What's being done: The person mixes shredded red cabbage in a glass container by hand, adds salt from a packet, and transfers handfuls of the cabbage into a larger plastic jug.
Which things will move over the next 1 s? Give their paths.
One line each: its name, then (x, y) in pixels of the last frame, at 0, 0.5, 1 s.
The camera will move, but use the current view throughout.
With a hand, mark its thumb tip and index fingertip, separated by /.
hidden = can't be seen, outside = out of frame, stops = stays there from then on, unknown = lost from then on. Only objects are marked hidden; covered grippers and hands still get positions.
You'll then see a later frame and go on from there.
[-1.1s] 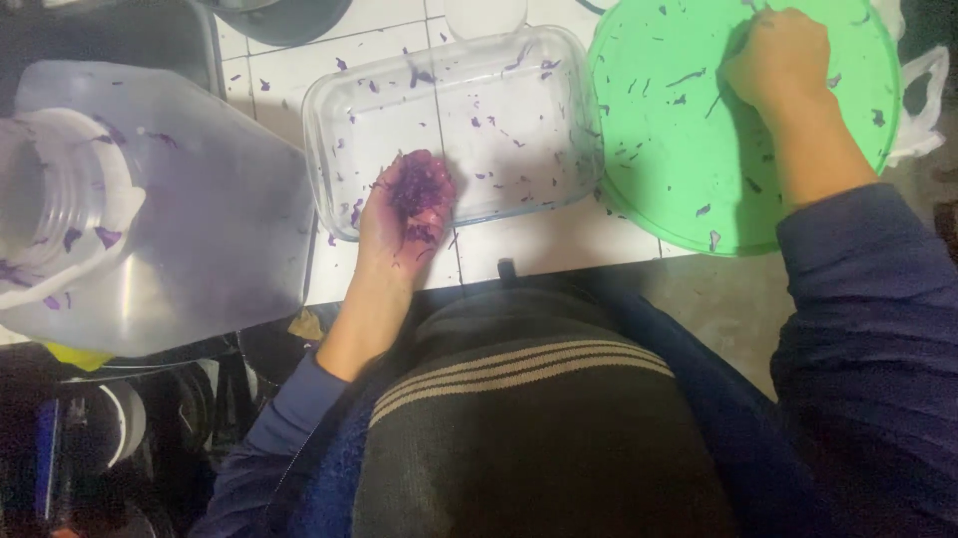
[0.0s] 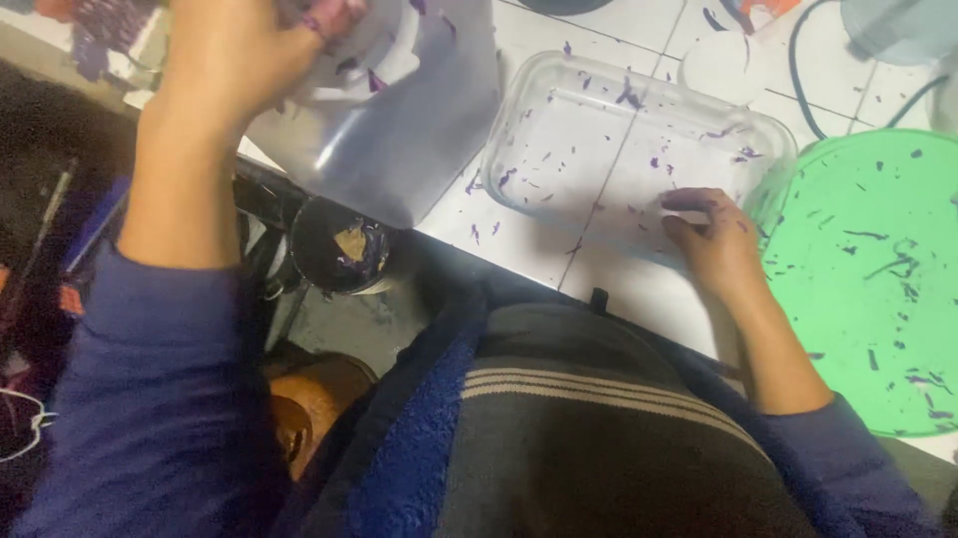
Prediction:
right hand: (666, 223)/(670, 201) (758, 168)/(781, 178) unknown

